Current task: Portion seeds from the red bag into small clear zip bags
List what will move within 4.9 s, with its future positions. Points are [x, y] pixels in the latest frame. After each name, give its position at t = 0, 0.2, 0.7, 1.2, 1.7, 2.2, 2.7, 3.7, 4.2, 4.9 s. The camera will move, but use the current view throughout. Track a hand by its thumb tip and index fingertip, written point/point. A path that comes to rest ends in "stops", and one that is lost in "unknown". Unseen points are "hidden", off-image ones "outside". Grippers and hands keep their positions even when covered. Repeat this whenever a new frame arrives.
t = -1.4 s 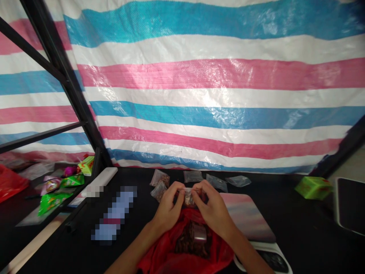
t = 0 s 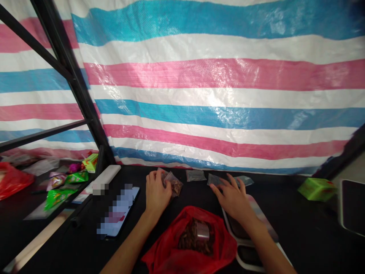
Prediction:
red plastic bag of seeds: [193, 242] [193, 242] [193, 242] [193, 242] [193, 242] [186, 249] [191, 240] [195, 234] [199, 236] [199, 236]
small clear plastic scoop cup: [202, 231] [202, 231] [202, 231] [202, 231] [202, 229] [204, 220] [207, 229] [202, 219] [196, 193] [192, 198]
small clear zip bag: [216, 180] [214, 176] [183, 187] [180, 184] [176, 188] [174, 219] [175, 200] [177, 195] [176, 189] [184, 198]
left hand: [165, 180]/[166, 174] [170, 180]/[173, 176] [180, 179]/[182, 171] [175, 174]/[177, 169] [180, 181]/[181, 183] [181, 236]/[177, 231] [180, 208]/[179, 211] [187, 198]/[184, 185] [181, 191]/[182, 169] [193, 203]/[192, 184]
right hand: [212, 186]/[215, 189] [211, 184]/[210, 180] [189, 209]/[182, 189] [191, 204]/[182, 195] [204, 232]/[200, 227] [212, 225]/[202, 219] [213, 236]/[208, 228] [200, 225]/[199, 217] [197, 199]/[194, 192] [191, 205]/[191, 194]

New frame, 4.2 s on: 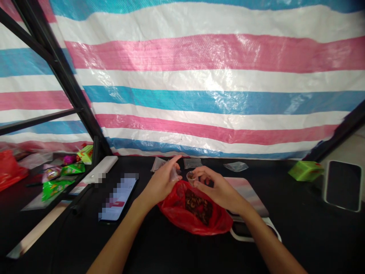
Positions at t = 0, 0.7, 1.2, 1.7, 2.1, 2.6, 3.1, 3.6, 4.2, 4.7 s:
small clear plastic scoop cup: [193, 177] [190, 182] [190, 182] [196, 198] [200, 192] [199, 196] [197, 198] [195, 193] [190, 185] [197, 184]
small clear zip bag: [174, 174] [181, 182] [183, 185] [180, 184] [180, 188] [177, 182] [176, 180] [177, 179] [181, 186] [179, 182]
left hand: [179, 176]/[180, 156] [190, 187]/[189, 170] [194, 187]/[192, 182] [186, 188]/[182, 186] [181, 194]/[183, 189] [185, 189]/[181, 185] [185, 188]/[180, 184] [183, 183]/[182, 181] [193, 186]/[190, 186] [186, 181]/[183, 183]
right hand: [194, 183]/[192, 176] [188, 188]/[189, 178] [190, 186]/[185, 176] [198, 195]/[194, 191] [210, 193]/[198, 190] [208, 200]/[197, 194] [203, 205]/[194, 197] [201, 198]/[191, 192] [196, 187]/[185, 179] [203, 186]/[194, 179]

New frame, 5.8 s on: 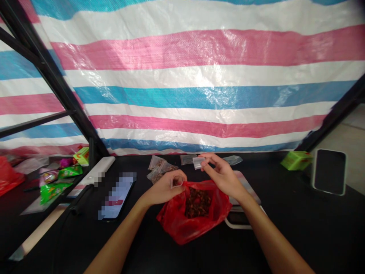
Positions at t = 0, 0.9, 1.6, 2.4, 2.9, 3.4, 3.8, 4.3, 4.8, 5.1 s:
red plastic bag of seeds: [193, 209] [190, 215] [185, 219] [184, 217] [187, 211] [182, 211] [181, 214] [182, 216] [182, 226] [193, 224]
small clear plastic scoop cup: [198, 163] [258, 216] [201, 192] [202, 190] [206, 192] [201, 194] [198, 195] [195, 200] [200, 205] [196, 219]
small clear zip bag: [176, 182] [174, 181] [178, 188] [178, 188] [165, 173] [191, 242] [198, 245] [193, 262] outside [171, 225]
left hand: [188, 189]/[185, 188] [185, 188]/[186, 184] [189, 197]/[191, 189] [188, 200]/[190, 189] [170, 175]/[170, 170] [192, 229]/[190, 227] [194, 243]/[195, 223] [189, 252]/[192, 242] [169, 266]/[170, 254] [170, 215]/[176, 203]
right hand: [202, 163]/[199, 157] [268, 212]/[235, 198] [207, 195]/[200, 194] [212, 196]/[199, 193] [217, 198]/[205, 193] [215, 198]/[200, 196] [209, 198]/[196, 197] [207, 206]/[193, 204] [211, 211]/[200, 206] [204, 225]/[195, 218]

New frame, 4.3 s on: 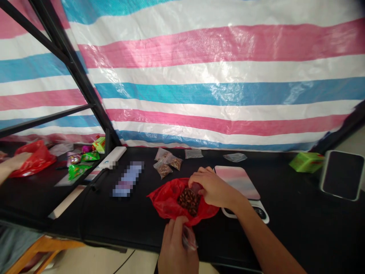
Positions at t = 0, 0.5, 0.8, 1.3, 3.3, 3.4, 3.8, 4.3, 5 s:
red plastic bag of seeds: [182, 200] [182, 208] [191, 207] [184, 203] stops
small clear plastic scoop cup: [195, 188] [199, 192] [194, 203] [194, 191] [189, 194] [189, 192] [190, 184] [192, 166] [188, 168]
small clear zip bag: [189, 238] [172, 257] [172, 206] [177, 230] [163, 221] [165, 206] [169, 161] [186, 168] [184, 168]
left hand: [187, 230]/[190, 223] [169, 238]/[170, 230] [172, 198]/[178, 189] [168, 231]/[182, 212] [172, 203]/[170, 210] unknown
right hand: [206, 194]/[193, 191] [210, 199]/[200, 193] [201, 208]/[193, 202] [204, 194]/[192, 191] [193, 197]/[184, 193] [194, 195]/[186, 191] [193, 187]/[189, 181] [195, 170]/[191, 161] [194, 173]/[187, 165]

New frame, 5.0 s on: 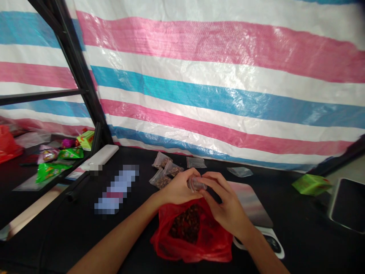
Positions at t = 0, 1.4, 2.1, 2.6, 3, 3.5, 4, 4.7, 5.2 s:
red plastic bag of seeds: [192, 232] [192, 232] [192, 232] [192, 232] [192, 232] [192, 232] [192, 232] [193, 233] [194, 224]
small clear plastic scoop cup: [198, 184] [212, 215] [210, 185] [214, 184] [214, 183] [210, 186] [219, 193] [204, 204] [197, 208]
small clear zip bag: [191, 183] [189, 199] [180, 171] [177, 169] [181, 171] [181, 174] [181, 174] [182, 192] [184, 183]
left hand: [207, 196]/[202, 183] [196, 231]/[202, 211] [191, 173]/[191, 170] [186, 165]/[183, 156] [194, 176]/[190, 168] [196, 178]/[190, 174] [194, 181]/[191, 178] [182, 204]/[195, 198] [188, 192]/[196, 187]
right hand: [205, 192]/[197, 181] [218, 221]/[210, 217] [216, 190]/[209, 175] [214, 185]/[214, 186] [210, 184]/[208, 177] [204, 187]/[202, 186] [216, 193]/[212, 195] [207, 212]/[199, 196] [199, 216]/[193, 206]

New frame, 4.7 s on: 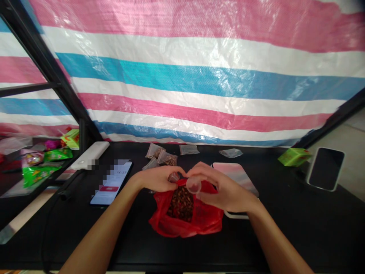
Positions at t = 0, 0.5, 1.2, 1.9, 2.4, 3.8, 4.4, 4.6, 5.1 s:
red plastic bag of seeds: [186, 211] [187, 204] [188, 207] [191, 210] [191, 210] [190, 208] [187, 202] [191, 198] [195, 207]
small clear plastic scoop cup: [194, 184] [190, 189] [189, 195] [191, 169] [192, 166] [193, 184] [195, 181] [198, 172] [191, 166]
small clear zip bag: [175, 177] [176, 169] [174, 166] [183, 170] [182, 167] [176, 173] [173, 165] [173, 161] [185, 171]
left hand: [176, 187]/[187, 181] [181, 176]/[188, 172] [185, 170]/[185, 168] [197, 177]/[200, 160] [196, 175]/[197, 162] [188, 177]/[185, 183] [186, 165]/[185, 170] [185, 162]/[185, 159] [197, 174]/[198, 153]
right hand: [197, 191]/[189, 178] [192, 196]/[186, 188] [192, 198]/[182, 194] [195, 173]/[185, 162] [195, 171]/[189, 163] [197, 189]/[189, 183] [198, 184]/[192, 176] [202, 176]/[197, 168] [198, 170]/[187, 162]

